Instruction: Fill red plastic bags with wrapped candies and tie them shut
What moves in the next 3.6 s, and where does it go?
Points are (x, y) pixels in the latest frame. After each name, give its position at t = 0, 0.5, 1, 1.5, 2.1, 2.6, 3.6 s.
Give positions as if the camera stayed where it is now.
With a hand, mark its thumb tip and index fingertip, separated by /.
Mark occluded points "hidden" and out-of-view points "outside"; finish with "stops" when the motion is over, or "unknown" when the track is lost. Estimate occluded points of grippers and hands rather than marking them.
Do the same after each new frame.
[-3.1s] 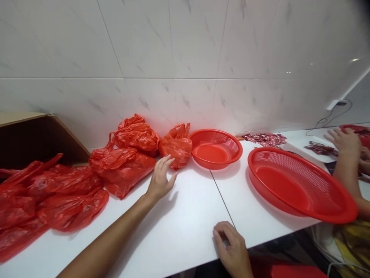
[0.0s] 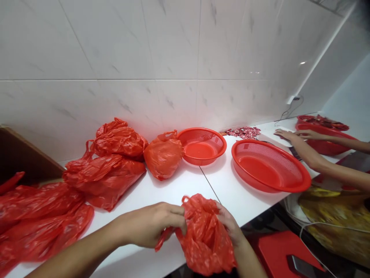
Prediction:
empty red plastic bag: (202, 234) (178, 213) (177, 219) (155, 164) (148, 132) (152, 134) (152, 134)
small empty red plastic bag: hidden hidden (199, 206) (203, 204) (207, 202) (203, 204) (206, 200)
left hand: (165, 231)/(184, 242) (153, 202)/(178, 199) (156, 201)/(178, 199) (131, 151)/(141, 145) (140, 131)/(135, 123) (194, 179)/(196, 166) (195, 199)/(197, 194)
right hand: (213, 212)/(207, 206) (223, 198)/(223, 197) (206, 210)/(201, 199) unknown

